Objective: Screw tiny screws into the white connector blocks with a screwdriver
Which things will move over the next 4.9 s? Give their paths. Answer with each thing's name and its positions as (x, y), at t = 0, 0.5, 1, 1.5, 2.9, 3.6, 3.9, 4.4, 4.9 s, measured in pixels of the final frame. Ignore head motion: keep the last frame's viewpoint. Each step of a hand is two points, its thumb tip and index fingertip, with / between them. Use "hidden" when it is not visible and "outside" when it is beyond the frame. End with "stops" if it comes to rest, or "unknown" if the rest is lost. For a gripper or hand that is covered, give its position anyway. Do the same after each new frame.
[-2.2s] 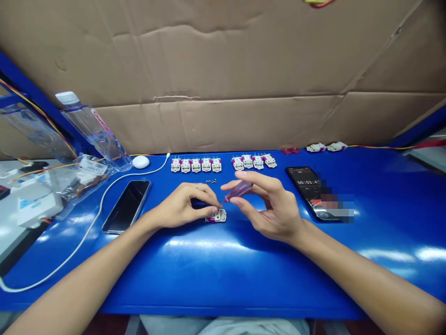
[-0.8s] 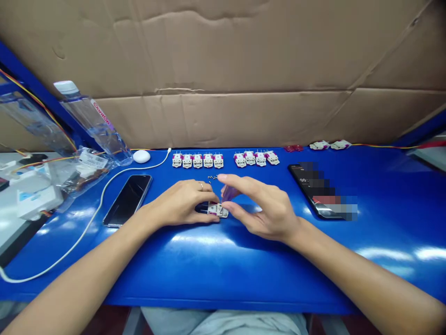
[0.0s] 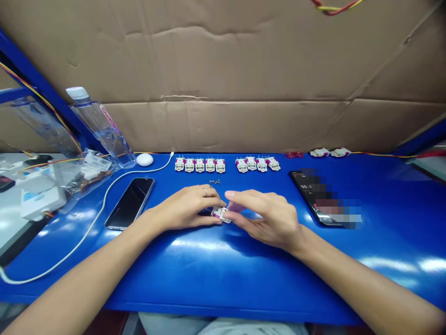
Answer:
purple-handled screwdriver: (233, 206) (229, 202) (231, 198) (233, 202) (228, 198) (230, 202) (229, 197) (225, 197) (227, 204)
right hand: (227, 213)/(222, 186) (230, 211)/(220, 182) (229, 210)/(221, 180) (225, 208)/(218, 182) (227, 208)/(218, 179) (224, 209)/(216, 182) (227, 204)/(216, 174) (229, 205)/(212, 182) (225, 211)/(214, 183)

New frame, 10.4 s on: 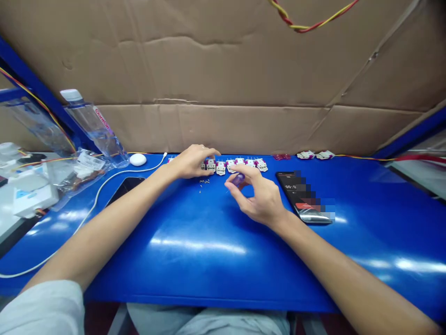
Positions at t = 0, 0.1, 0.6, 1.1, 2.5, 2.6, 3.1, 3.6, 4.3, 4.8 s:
purple-handled screwdriver: (238, 178) (236, 181) (222, 191) (223, 189) (222, 199) (223, 199) (224, 197) (221, 196) (222, 190) (224, 188)
white and magenta connector block: (210, 165) (210, 162) (190, 206) (197, 205) (201, 208) (201, 208) (201, 207) (202, 206) stops
left hand: (212, 172)/(219, 157) (213, 170)/(218, 155) (198, 217)/(198, 199) (196, 214)/(198, 205) (197, 217)/(206, 217) (195, 215)/(208, 218) (195, 215)/(209, 217) (198, 215)/(204, 212) (208, 214)/(211, 209) (208, 214)/(211, 210)
right hand: (228, 185)/(226, 170) (227, 185)/(226, 173) (214, 194)/(211, 189) (216, 192)/(213, 187) (215, 202)/(213, 202) (215, 202)/(212, 201) (214, 200)/(213, 200) (210, 206)/(210, 184) (217, 197)/(217, 177) (218, 195)/(220, 173)

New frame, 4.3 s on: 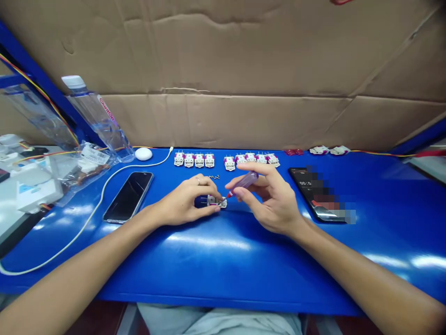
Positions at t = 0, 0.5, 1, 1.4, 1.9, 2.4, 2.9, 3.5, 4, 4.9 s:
purple-handled screwdriver: (241, 184) (243, 182) (240, 183) (232, 182) (232, 188) (229, 184) (225, 184) (227, 188) (231, 189) (233, 193)
right hand: (235, 191)/(236, 170) (235, 190)/(240, 165) (233, 191)/(232, 168) (229, 195)/(223, 164) (225, 198)/(218, 174) (228, 196)/(218, 174) (227, 196)/(216, 173) (230, 197)/(217, 174) (228, 198)/(220, 175) (229, 201)/(220, 178)

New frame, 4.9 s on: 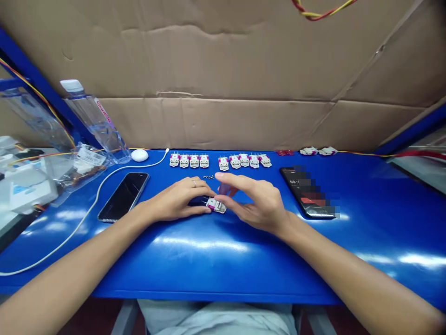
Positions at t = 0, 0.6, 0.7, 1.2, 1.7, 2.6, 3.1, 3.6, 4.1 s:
right hand: (221, 198)/(211, 175) (221, 197)/(209, 176) (223, 196)/(208, 176) (222, 198)/(213, 175) (224, 196)/(213, 176) (223, 196)/(215, 171) (223, 196)/(215, 167) stops

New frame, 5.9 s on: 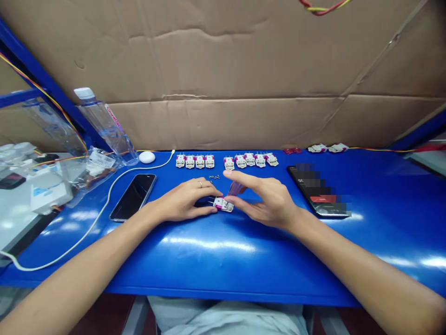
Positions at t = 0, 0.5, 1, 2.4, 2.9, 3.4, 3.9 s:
purple-handled screwdriver: (234, 188) (234, 187) (231, 186) (244, 179) stops
white and magenta connector block: (224, 205) (224, 204) (225, 205) (215, 200) (217, 162) (220, 162) hidden
left hand: (217, 211)/(220, 203) (217, 211)/(221, 204) (217, 212)/(221, 205) (224, 214)/(219, 194) (222, 171)/(225, 157) (223, 168)/(229, 154) (239, 162)/(247, 150)
right hand: (229, 197)/(219, 170) (231, 195)/(220, 171) (229, 195)/(217, 172) (239, 185)/(232, 170) (239, 187)/(228, 172) stops

